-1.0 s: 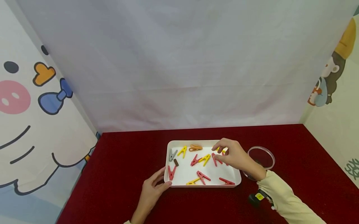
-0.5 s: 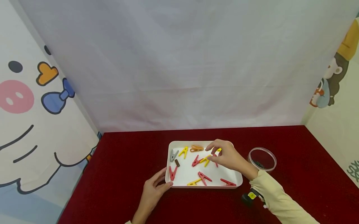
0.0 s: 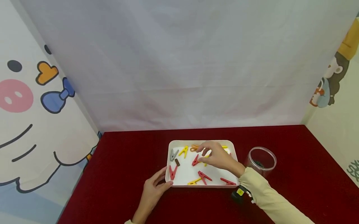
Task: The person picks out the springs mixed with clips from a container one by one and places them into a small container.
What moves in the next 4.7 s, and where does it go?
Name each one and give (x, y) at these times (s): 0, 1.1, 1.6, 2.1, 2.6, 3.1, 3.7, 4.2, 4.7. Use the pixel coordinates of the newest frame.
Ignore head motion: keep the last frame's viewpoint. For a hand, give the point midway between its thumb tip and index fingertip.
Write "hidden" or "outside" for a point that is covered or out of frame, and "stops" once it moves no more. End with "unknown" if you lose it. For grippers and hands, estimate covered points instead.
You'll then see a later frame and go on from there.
small dark metal spring: (177, 162) (177, 162) (177, 162) (177, 162) (179, 161) (182, 160) (188, 160) (193, 161) (196, 162)
right hand: (194, 154) (180, 157) (176, 158) (174, 160) (176, 160) (179, 159) (184, 159) (189, 160) (192, 160)

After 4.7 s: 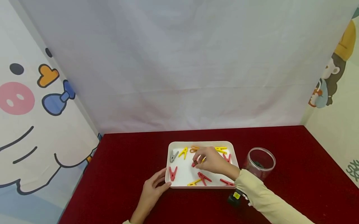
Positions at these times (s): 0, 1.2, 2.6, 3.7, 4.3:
small dark metal spring: (196, 162) (208, 164) (235, 161) (259, 158) hidden
right hand: (192, 161) (203, 162) (227, 160) (251, 156) (253, 158)

